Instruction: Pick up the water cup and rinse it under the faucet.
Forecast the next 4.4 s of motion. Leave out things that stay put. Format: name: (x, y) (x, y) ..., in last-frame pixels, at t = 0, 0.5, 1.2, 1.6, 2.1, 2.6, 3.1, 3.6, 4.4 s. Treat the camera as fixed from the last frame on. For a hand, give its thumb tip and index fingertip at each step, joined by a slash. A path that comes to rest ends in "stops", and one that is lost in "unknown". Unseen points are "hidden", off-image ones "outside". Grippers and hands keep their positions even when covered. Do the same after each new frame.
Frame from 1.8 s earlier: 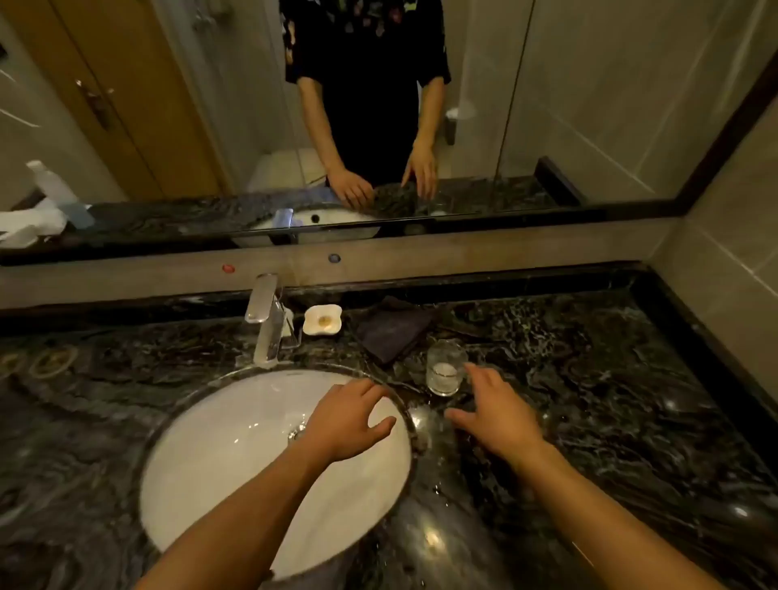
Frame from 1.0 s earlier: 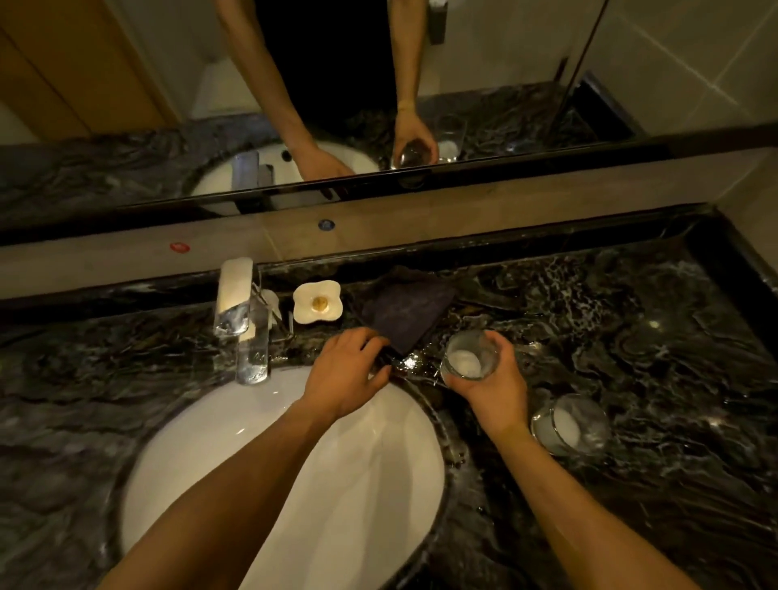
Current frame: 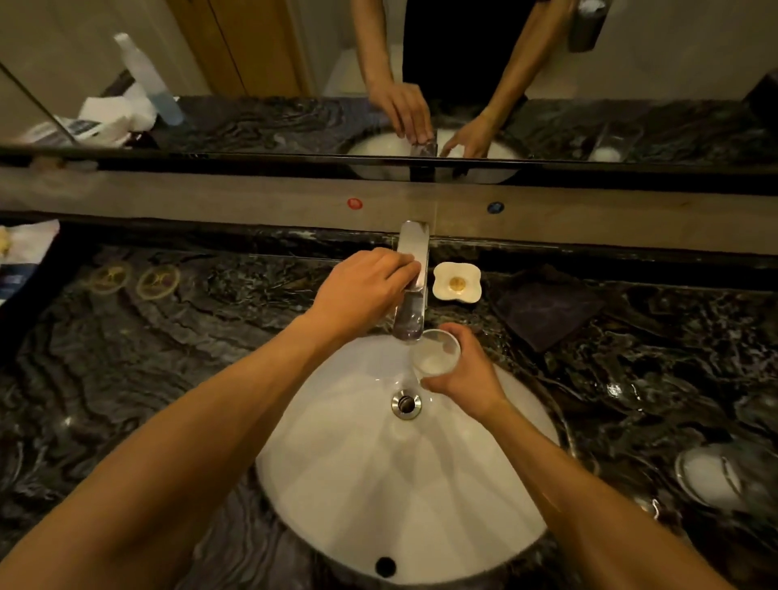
clear glass cup: (435, 355) (413, 367) (398, 381) (399, 379) (394, 370) (406, 380) (408, 369) (409, 374) (406, 376)
left hand: (393, 299)/(412, 260) (404, 262)/(418, 238) stops
right hand: (418, 384)/(437, 330) (396, 392)/(416, 341) (391, 364)/(406, 348) (375, 378)/(400, 345) (403, 345)/(388, 364) (408, 348)/(419, 347) (387, 383)/(412, 343) stops

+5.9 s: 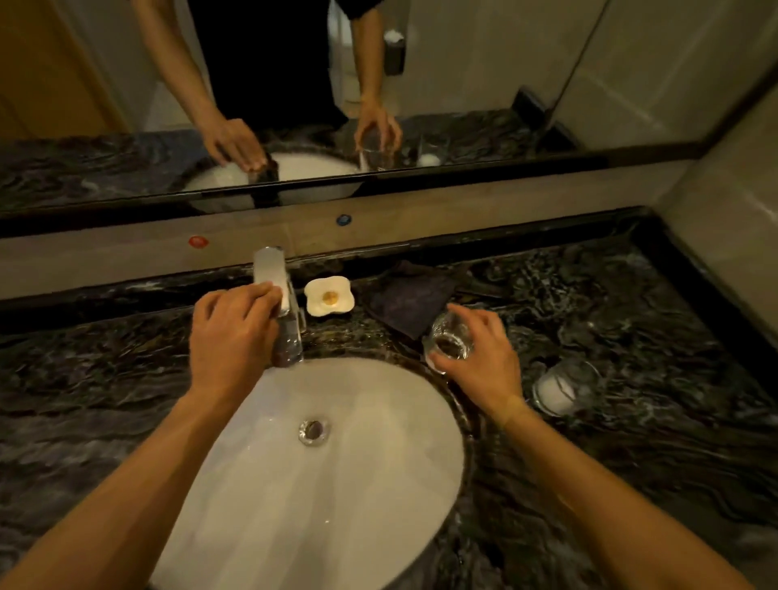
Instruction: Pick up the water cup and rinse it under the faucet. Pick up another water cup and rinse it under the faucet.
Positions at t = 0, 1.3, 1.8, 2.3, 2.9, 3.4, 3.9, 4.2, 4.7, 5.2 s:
clear glass cup: (449, 342) (478, 353) stops
clear glass cup: (566, 388) (564, 384) (465, 394) (317, 397) (303, 384) (299, 410) (308, 398) (310, 394) (310, 416) (287, 405)
left hand: (271, 320)/(269, 291) (284, 324)/(271, 294) (282, 313)/(279, 296) (273, 321)/(272, 299) (269, 312)/(266, 288) (268, 287)/(261, 275) stops
right hand: (428, 353)/(447, 306) (548, 398)/(598, 359) (443, 429)/(467, 378) (293, 436)/(305, 373) (276, 410)/(295, 357) (270, 425)/(283, 376) (277, 402)/(299, 358) (281, 416)/(300, 364) (278, 415)/(294, 386) (277, 371)/(272, 410)

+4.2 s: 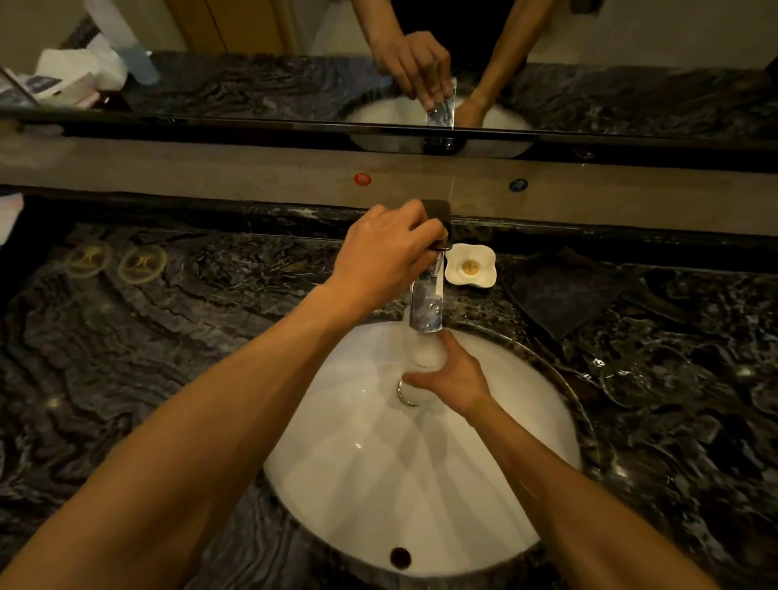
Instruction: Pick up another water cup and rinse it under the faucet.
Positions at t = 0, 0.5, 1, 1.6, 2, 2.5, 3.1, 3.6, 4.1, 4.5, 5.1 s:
clear glass cup: (423, 359) (419, 379) (401, 361) (423, 362) (422, 357) (422, 366) (425, 363) (398, 383) (416, 370) (422, 359) (412, 393)
right hand: (400, 374)/(426, 328) (398, 373)/(415, 348) (406, 330)/(390, 364) (403, 376)/(431, 329) (402, 370)/(435, 320) (401, 381)/(429, 331) (401, 369)/(435, 327) (402, 353)/(401, 370) (403, 346)/(429, 336) (400, 374)/(430, 332) (417, 362)/(410, 381)

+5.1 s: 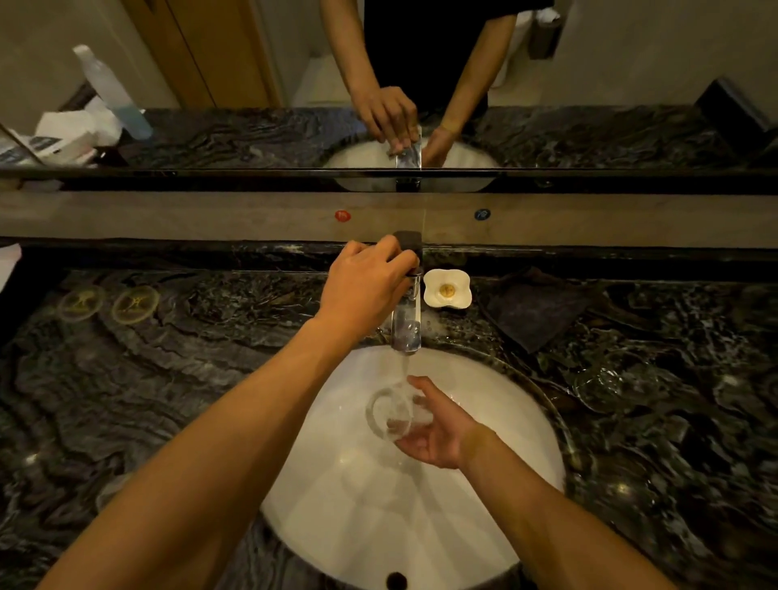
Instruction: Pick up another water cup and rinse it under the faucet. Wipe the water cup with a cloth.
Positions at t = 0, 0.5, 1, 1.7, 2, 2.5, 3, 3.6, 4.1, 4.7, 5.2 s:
clear glass cup: (397, 411) (455, 412) (671, 468) (739, 486) (716, 481) (744, 497) (763, 529) outside outside outside (762, 460)
dark gray cloth: (535, 310) (535, 310) (535, 310) (542, 300) (537, 307) (548, 344) outside (774, 569) outside outside outside
chrome faucet handle: (407, 251) (407, 264) stops
left hand: (404, 277)/(404, 262) (413, 314)/(412, 281) (527, 427)/(523, 409) (570, 345)/(550, 303) (534, 330)/(544, 296) (568, 350)/(569, 345) outside outside/(757, 585) outside (769, 536)/(777, 546) outside
right hand: (400, 380)/(396, 401) (429, 429)/(458, 367) (634, 488)/(671, 429) (699, 517)/(739, 439) (690, 517)/(711, 445) (716, 536)/(736, 456) outside/(772, 493) outside/(719, 516) (756, 523)/(749, 445) outside/(737, 506) (735, 483)/(764, 423)

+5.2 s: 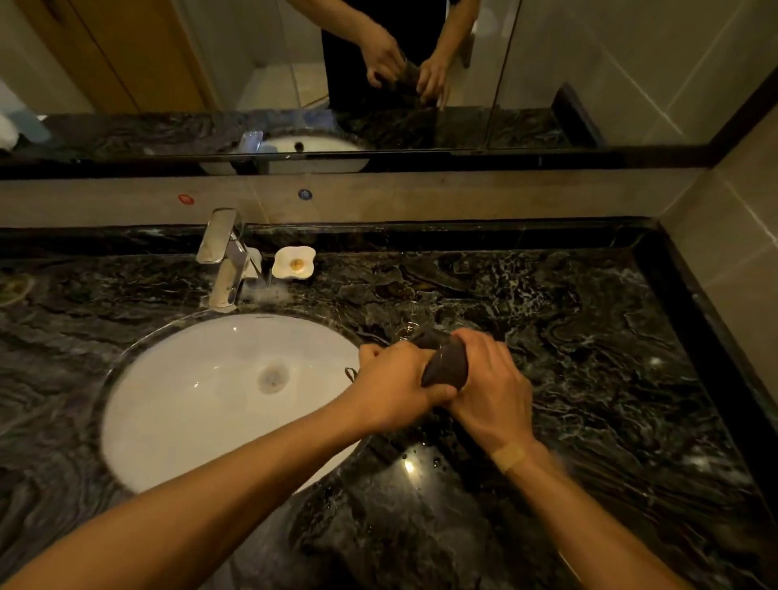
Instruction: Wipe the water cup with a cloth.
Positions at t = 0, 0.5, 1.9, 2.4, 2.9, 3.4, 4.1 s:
clear glass cup: (455, 365) (464, 357) (453, 360) (455, 372) (464, 388) (451, 371) (463, 391)
dark gray cloth: (444, 362) (434, 330) (429, 337) (437, 342) (436, 368) (415, 409) (367, 425)
left hand: (456, 387)/(446, 382) (415, 355)/(426, 323) (423, 385)/(451, 375) (423, 396)/(438, 395) (442, 417)/(453, 409) (430, 391)/(440, 374) (376, 404)/(378, 386)
right hand: (438, 385)/(457, 337) (446, 368)/(470, 328) (431, 383)/(446, 330) (433, 406)/(434, 347) (448, 436)/(423, 373) (435, 383)/(454, 342) (429, 427)/(487, 361)

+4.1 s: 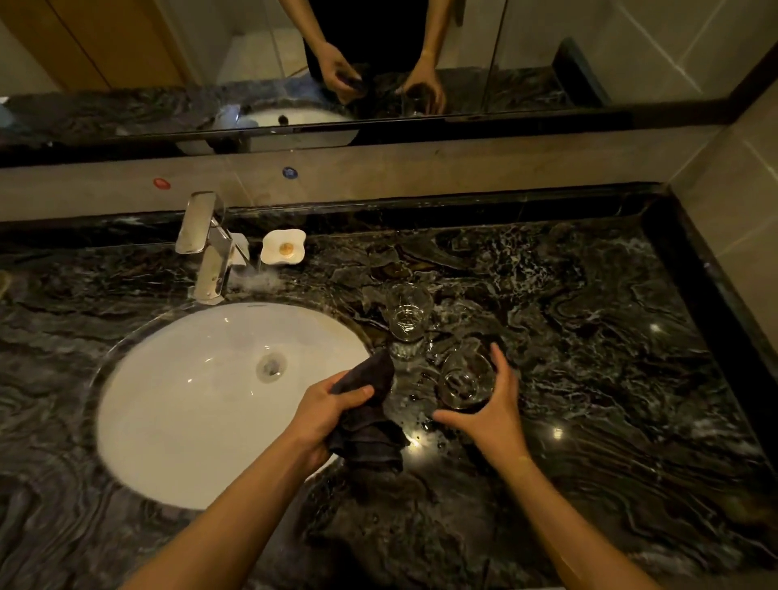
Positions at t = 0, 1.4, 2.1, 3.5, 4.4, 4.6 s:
clear glass cup: (410, 314) (392, 309) (342, 349) (345, 363) (356, 359) (353, 336)
dark gray cloth: (367, 416) (289, 349) (307, 318) (328, 324) (339, 324) (336, 313)
left hand: (376, 395)/(377, 375) (295, 330)/(300, 311) (307, 377)/(350, 346) (296, 365)/(320, 365) (308, 368)/(327, 369) (302, 355)/(337, 355)
right hand: (431, 415)/(490, 344) (367, 321)/(408, 296) (335, 390)/(327, 321) (340, 408)/(321, 336) (358, 409)/(326, 339) (337, 374)/(338, 313)

